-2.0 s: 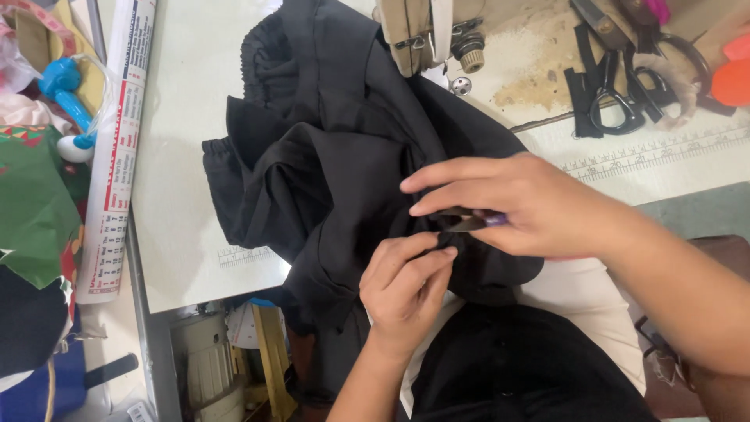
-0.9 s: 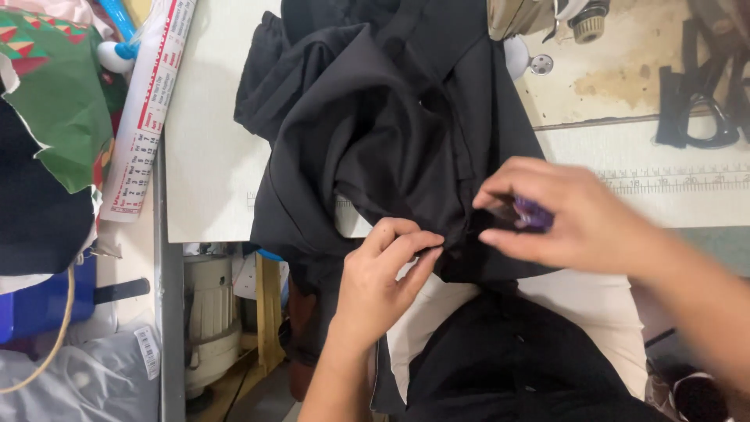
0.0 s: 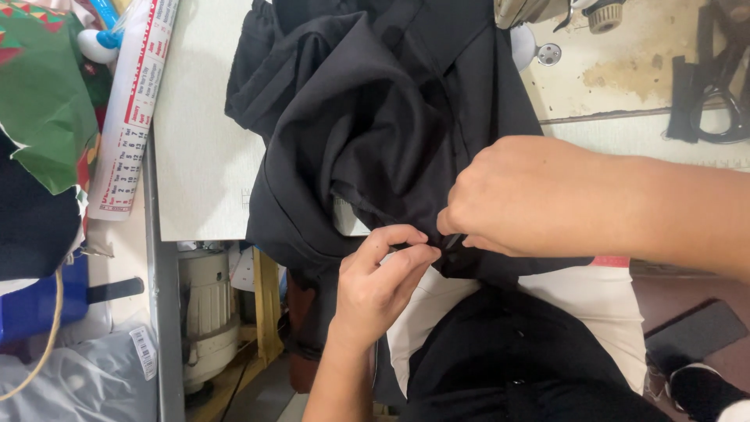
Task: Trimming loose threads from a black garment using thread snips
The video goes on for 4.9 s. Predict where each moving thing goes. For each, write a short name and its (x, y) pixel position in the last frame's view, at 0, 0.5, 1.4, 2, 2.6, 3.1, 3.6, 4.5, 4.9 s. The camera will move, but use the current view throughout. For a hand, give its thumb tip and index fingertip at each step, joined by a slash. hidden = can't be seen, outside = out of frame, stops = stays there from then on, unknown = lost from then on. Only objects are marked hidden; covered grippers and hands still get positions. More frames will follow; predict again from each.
black garment: (381, 135) (379, 136) (406, 133) (400, 136) (411, 130) (427, 110) (407, 119) (408, 64) (409, 72)
purple-handled thread snips: (457, 243) (445, 244) (521, 204) (551, 180) (567, 196) (539, 236) (511, 190) (526, 121) (520, 137)
left hand: (429, 249)/(431, 249) (421, 257)/(422, 257) (462, 226)/(466, 221) (445, 202)/(449, 203) (454, 195)/(464, 192) (412, 152)/(415, 152) (415, 168)/(421, 167) (461, 127)/(459, 113) (461, 142)/(467, 133)
right hand: (474, 240)/(474, 233) (490, 229)/(483, 234) (484, 211)/(477, 199) (495, 188)/(511, 171) (524, 194)/(516, 200) (493, 222)/(493, 224) (476, 183)/(478, 177) (499, 113)/(486, 107) (479, 133)/(479, 113)

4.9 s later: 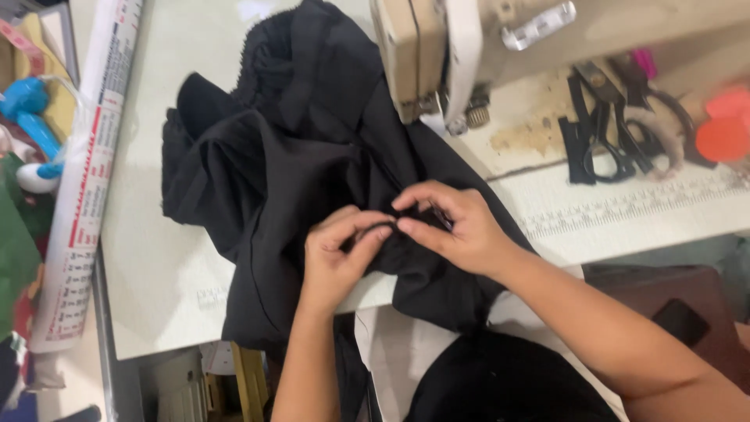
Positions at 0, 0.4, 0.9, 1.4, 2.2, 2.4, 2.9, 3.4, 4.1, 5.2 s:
black garment: (328, 176) (342, 184) (337, 183) (322, 167) (329, 172) (325, 181) (317, 193) (301, 205) (321, 196) (319, 192)
purple-handled thread snips: (438, 217) (461, 219) (460, 231) (443, 227) (446, 228) (445, 223) (386, 255) (409, 267) (433, 302) (439, 317)
left hand: (388, 227)/(392, 219) (365, 214)/(368, 204) (291, 232)/(298, 215) (242, 199)/(193, 159) (349, 252)/(334, 245) (368, 261)/(360, 262) (331, 303)/(330, 312) (308, 302)/(316, 316) (347, 288)/(355, 289) (363, 302)/(348, 298)
right hand: (402, 218)/(398, 201) (425, 212)/(417, 192) (426, 236)/(420, 220) (408, 247)/(407, 220) (414, 238)/(410, 231) (416, 234)/(396, 226) (348, 271)/(345, 258) (370, 259)/(382, 267) (387, 316)/(409, 280) (397, 300)/(391, 297)

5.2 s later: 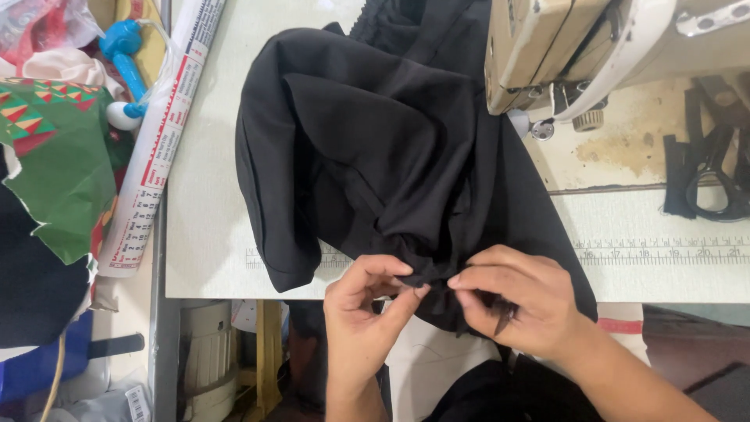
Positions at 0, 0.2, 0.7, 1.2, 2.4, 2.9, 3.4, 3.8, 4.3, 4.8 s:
purple-handled thread snips: (504, 314) (510, 307) (516, 307) (503, 311) (508, 314) (465, 292) (469, 289) (472, 286) (476, 282) (500, 307)
left hand: (421, 283)/(408, 275) (425, 289)/(407, 292) (439, 321)/(426, 319) (445, 300)/(444, 290) (436, 292)/(445, 303) (432, 296)/(445, 308) (437, 296)/(447, 308) (436, 298)/(439, 311) (433, 288)/(433, 274) (418, 279)/(431, 273)
right hand: (460, 288)/(454, 283) (469, 287)/(477, 283) (464, 305)/(465, 284) (462, 284)/(454, 279) (481, 304)/(467, 284) (520, 269)/(504, 285) (500, 280)/(507, 300) (493, 285)/(507, 305) (462, 295)/(452, 281) (437, 314)/(461, 295)

